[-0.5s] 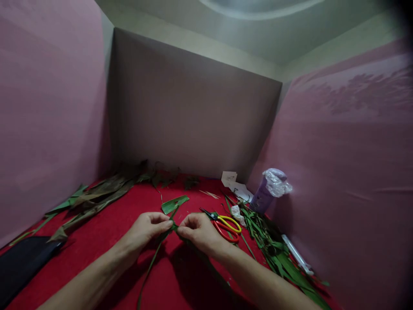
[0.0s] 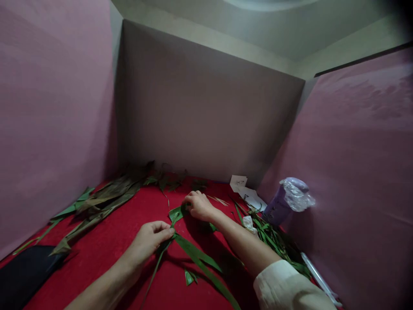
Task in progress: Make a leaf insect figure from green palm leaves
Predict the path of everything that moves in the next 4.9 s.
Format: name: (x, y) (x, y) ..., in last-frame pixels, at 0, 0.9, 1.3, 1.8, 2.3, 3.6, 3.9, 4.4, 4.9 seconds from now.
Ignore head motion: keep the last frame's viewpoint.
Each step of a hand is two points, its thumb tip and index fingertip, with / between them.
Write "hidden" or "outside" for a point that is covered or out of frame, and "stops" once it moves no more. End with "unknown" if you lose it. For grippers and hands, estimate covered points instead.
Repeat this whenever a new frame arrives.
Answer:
woven palm leaf figure with long tails: (175, 236) (197, 250) (199, 251) (193, 240) (200, 253) (195, 243) (189, 231) (198, 245) (195, 241)
short folded green leaf piece: (179, 212) (197, 229) (197, 236) (194, 231) (204, 240) (203, 240) (204, 231) (200, 236) (199, 236)
left hand: (177, 228)/(171, 237) (198, 255)/(201, 251) (200, 257)/(202, 249) (193, 242)/(194, 235) (194, 257)/(201, 250) (192, 245)/(195, 241) (185, 234)/(188, 229) (198, 246)/(200, 242) (195, 244)/(197, 237)
right hand: (188, 208)/(183, 205) (214, 233)/(209, 236) (211, 249)/(204, 243) (209, 252)/(202, 239) (216, 243)/(213, 246) (215, 245)/(214, 253) (221, 238)/(217, 242) (217, 259)/(209, 251) (212, 251)/(208, 236)

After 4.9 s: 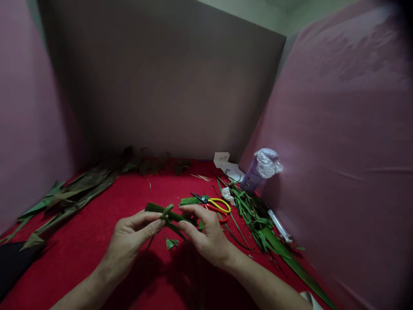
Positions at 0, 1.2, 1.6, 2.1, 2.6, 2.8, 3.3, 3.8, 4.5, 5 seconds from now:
woven palm leaf figure with long tails: (165, 219) (177, 226) (177, 226) (177, 225) (176, 224) (176, 223) (177, 223) (178, 228) (177, 226) (177, 229)
left hand: (164, 221)/(167, 215) (176, 228)/(178, 223) (176, 227)/(177, 224) (175, 226)/(177, 222) (175, 225)/(177, 220) (174, 225)/(176, 221) (175, 227)/(177, 222) (176, 228)/(178, 217) stops
right hand: (182, 224)/(179, 212) (183, 220)/(185, 224) (182, 220)/(185, 225) (182, 221)/(185, 223) (181, 222)/(181, 223) (181, 223)/(181, 224) (182, 221)/(181, 224) (184, 219)/(184, 222) (185, 220)/(185, 221) (187, 219)/(186, 216)

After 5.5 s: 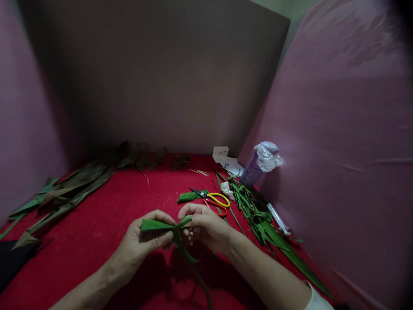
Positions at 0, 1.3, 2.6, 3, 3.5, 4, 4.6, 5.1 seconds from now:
woven palm leaf figure with long tails: (177, 231) (177, 227) (177, 224) (175, 222) (174, 220) (173, 219) (169, 219) (169, 229)
left hand: (173, 234)/(173, 226) (174, 225)/(176, 211) (174, 225)/(176, 222) (171, 227)/(172, 220) (171, 228)/(170, 218) (169, 224)/(169, 215) (168, 226)/(169, 219) (170, 227)/(171, 222)
right hand: (184, 225)/(181, 220) (183, 220)/(183, 224) (185, 222)/(182, 226) (184, 222)/(182, 228) (178, 225)/(177, 231) (182, 223)/(179, 228) (177, 233)/(167, 228) (182, 225)/(170, 221)

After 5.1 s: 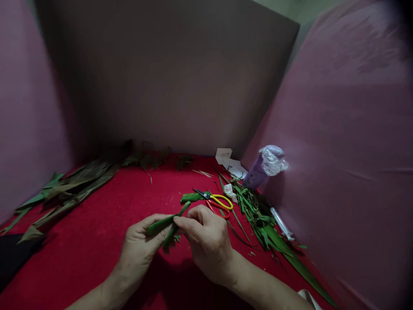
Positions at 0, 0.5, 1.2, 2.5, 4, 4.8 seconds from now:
woven palm leaf figure with long tails: (174, 229) (179, 226) (182, 225) (174, 227) (175, 229) (175, 231)
short folded green leaf piece: (163, 224) (167, 227) (171, 224) (173, 220) (173, 224) (173, 228)
left hand: (175, 226)/(176, 222) (181, 230)/(182, 228) (176, 232)/(182, 229) (171, 221)/(169, 220) (172, 226)/(177, 226) (174, 226)/(175, 233)
right hand: (186, 226)/(175, 221) (186, 225)/(184, 226) (186, 223)/(187, 230) (178, 226)/(184, 229) (178, 222)/(183, 225) (179, 225)/(185, 231)

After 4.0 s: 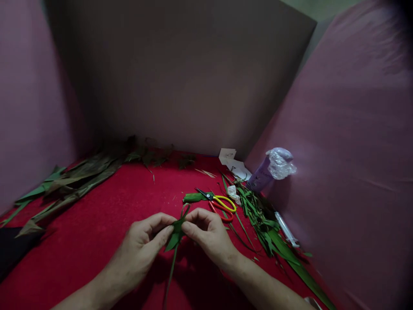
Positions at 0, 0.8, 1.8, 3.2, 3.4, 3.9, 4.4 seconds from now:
woven palm leaf figure with long tails: (178, 230) (179, 232) (180, 234) (190, 224) (191, 224) (190, 226) (190, 230)
left hand: (175, 228)/(181, 227) (178, 227)/(179, 234) (180, 228)/(182, 240) (177, 230)/(177, 212) (171, 223)/(173, 213) (170, 226)/(173, 220) (171, 239)/(178, 230)
right hand: (182, 223)/(186, 226) (183, 226)/(188, 232) (183, 230)/(190, 235) (192, 215)/(194, 221) (192, 214)/(192, 219) (194, 220)/(192, 219) (194, 227)/(192, 229)

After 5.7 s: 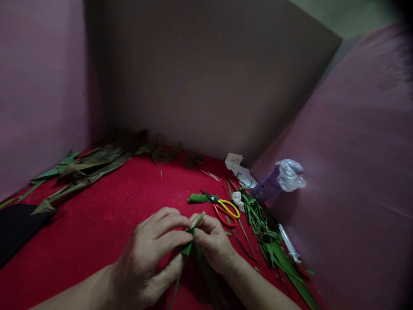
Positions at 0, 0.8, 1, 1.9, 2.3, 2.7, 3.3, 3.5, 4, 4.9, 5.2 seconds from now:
woven palm leaf figure with long tails: (192, 236) (192, 233) (191, 232) (196, 230) stops
short folded green leaf piece: (181, 247) (184, 228) (184, 225) (184, 222) (184, 223) (183, 223) (187, 222) (187, 223) (185, 225) stops
left hand: (177, 249)/(200, 243) (178, 227)/(191, 226) (179, 225)/(189, 225) (180, 227)/(189, 225) (180, 227)/(187, 225) (178, 227)/(186, 223) (181, 227)/(186, 223) (180, 227)/(185, 218) (178, 228)/(188, 224) (185, 229)/(188, 229) (182, 227)/(186, 233)
right hand: (194, 234)/(190, 230) (194, 223)/(195, 230) (194, 223)/(197, 232) (195, 221)/(196, 227) (195, 221)/(197, 229) (195, 222)/(196, 228) (197, 221)/(196, 227) stops

